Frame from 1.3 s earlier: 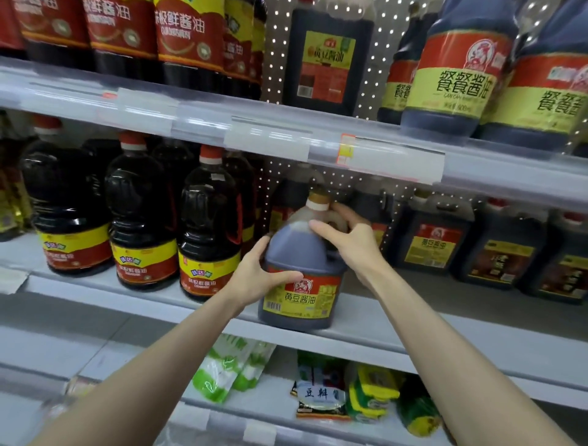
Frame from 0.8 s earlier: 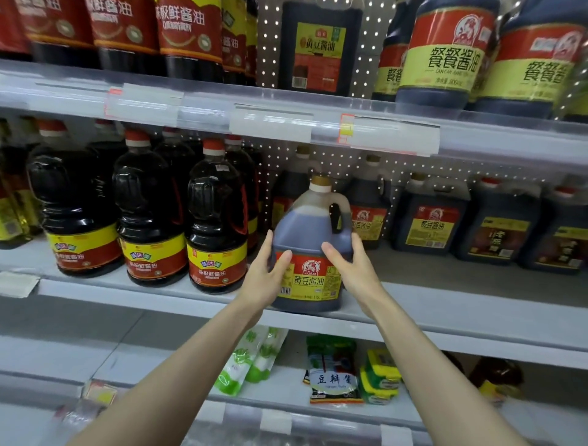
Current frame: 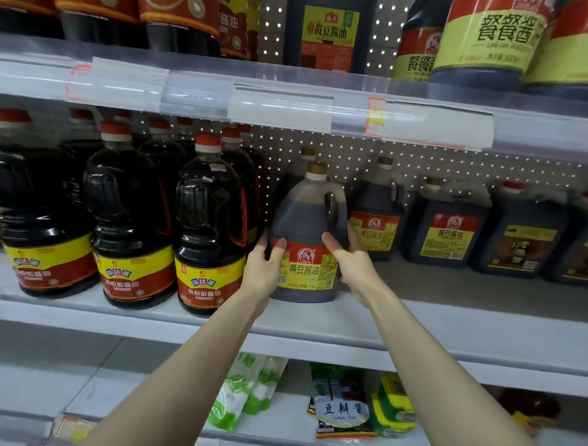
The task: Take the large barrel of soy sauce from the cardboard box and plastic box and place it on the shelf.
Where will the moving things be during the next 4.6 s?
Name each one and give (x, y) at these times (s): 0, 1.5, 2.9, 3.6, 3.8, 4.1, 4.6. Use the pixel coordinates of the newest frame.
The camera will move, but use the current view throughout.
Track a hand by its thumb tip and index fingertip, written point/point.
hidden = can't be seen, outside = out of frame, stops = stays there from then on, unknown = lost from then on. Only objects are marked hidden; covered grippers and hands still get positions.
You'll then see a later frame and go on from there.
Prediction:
large soy sauce jug with gold cap and red-yellow label: (307, 244) (303, 224) (293, 239) stops
left hand: (282, 237)/(277, 231) (278, 216)/(266, 212) outside outside outside outside outside
right hand: (323, 231)/(346, 219) (317, 215)/(334, 203) outside outside outside outside outside

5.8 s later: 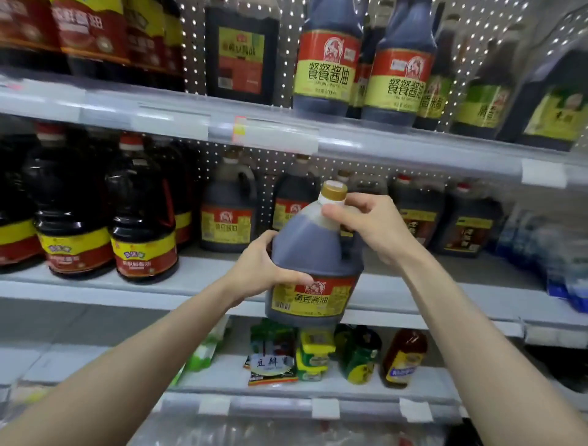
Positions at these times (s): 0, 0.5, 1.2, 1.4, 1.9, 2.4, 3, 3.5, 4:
large soy sauce jug with gold cap and red-yellow label: (315, 265) (304, 237) (302, 239) (301, 238) (297, 226) (295, 216) stops
left hand: (311, 281)/(292, 240) (305, 248)/(285, 221) (290, 238)/(287, 227) (286, 230)/(283, 223) (282, 214)/(269, 203) (280, 207)/(268, 197) stops
right hand: (322, 207)/(321, 205) (311, 193)/(312, 187) (311, 222)/(329, 207) (312, 223)/(331, 213) (307, 212)/(326, 203) (304, 205)/(322, 198) stops

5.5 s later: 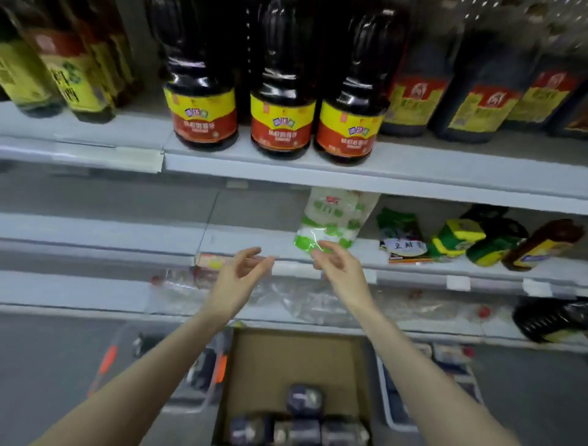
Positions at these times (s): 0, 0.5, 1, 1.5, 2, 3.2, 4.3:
large soy sauce jug with gold cap and red-yellow label: (305, 400) (305, 400) (305, 400) (301, 397) (306, 388) (401, 300) (487, 117)
left hand: (271, 257)/(266, 247) (249, 356)/(241, 359) (257, 401)/(257, 401) (285, 391)/(283, 390) (302, 373)/(303, 376) (416, 239)/(399, 268) (504, 34)/(492, 72)
right hand: (311, 251)/(312, 243) (275, 346)/(277, 343) (286, 391)/(300, 387) (302, 388)/(312, 382) (306, 371)/(308, 370) (453, 223)/(426, 236) (531, 5)/(525, 60)

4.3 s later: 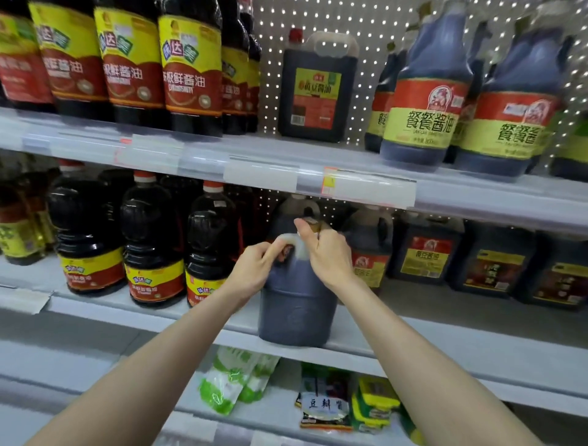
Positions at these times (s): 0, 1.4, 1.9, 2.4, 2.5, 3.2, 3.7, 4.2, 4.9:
large soy sauce jug with gold cap and red-yellow label: (299, 292) (286, 286) (286, 284) (286, 281) (287, 280) (285, 280) (283, 274) stops
left hand: (286, 235)/(283, 260) (266, 269)/(270, 262) (268, 268)/(275, 262) (269, 274)/(278, 270) (271, 268)/(272, 260) (280, 248)/(275, 239) (274, 270)/(253, 250) (268, 269)/(253, 253) (269, 302)/(263, 279)
right hand: (299, 219)/(309, 253) (298, 256)/(333, 258) (286, 252)/(323, 249) (293, 260)/(319, 251) (295, 261)/(307, 258) (302, 275)/(324, 262) (314, 270)/(325, 264) (304, 272)/(325, 265) (301, 293)/(309, 279)

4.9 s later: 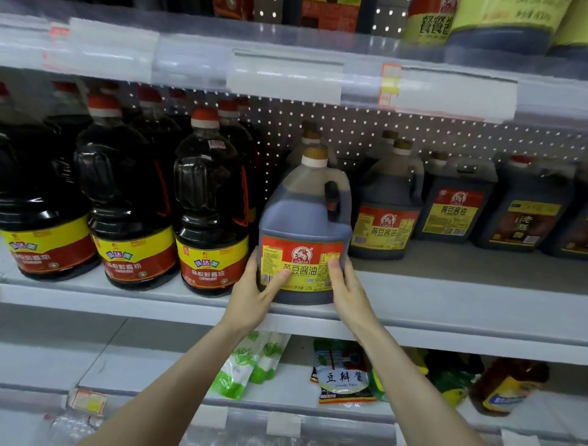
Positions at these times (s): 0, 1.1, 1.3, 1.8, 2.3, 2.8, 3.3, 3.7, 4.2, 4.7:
left hand: (287, 270)/(276, 244) (278, 273)/(270, 244) (279, 272)/(268, 243) (279, 272)/(268, 244) (280, 272)/(268, 242) (280, 272)/(268, 242) (279, 270)/(270, 239) (280, 270)/(270, 241) (277, 273)/(267, 249) (199, 393)/(193, 363)
right hand: (328, 257)/(330, 241) (320, 268)/(333, 242) (320, 269)/(334, 242) (320, 269)/(336, 242) (320, 267)/(334, 242) (318, 269)/(332, 243) (319, 270)/(330, 245) (319, 269)/(332, 245) (314, 272)/(330, 248) (252, 374)/(270, 335)

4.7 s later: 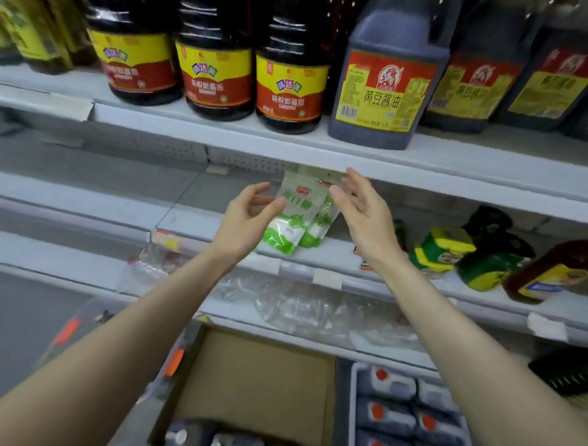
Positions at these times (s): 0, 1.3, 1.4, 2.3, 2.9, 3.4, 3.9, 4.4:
large soy sauce jug with gold cap and red-yellow label: (188, 433) (188, 433) (185, 434) (197, 411) (207, 369) (314, 253) (546, 151) (541, 95)
left hand: (281, 199)/(272, 182) (159, 432)/(164, 427) (160, 430)/(168, 424) (194, 382)/(191, 392) (205, 328)/(203, 340) (327, 162)/(316, 203) outside/(558, 63) outside/(571, 17)
right hand: (332, 186)/(345, 165) (172, 444)/(185, 425) outside/(185, 425) (205, 374)/(202, 376) (219, 319)/(213, 319) (363, 148)/(345, 154) outside outside

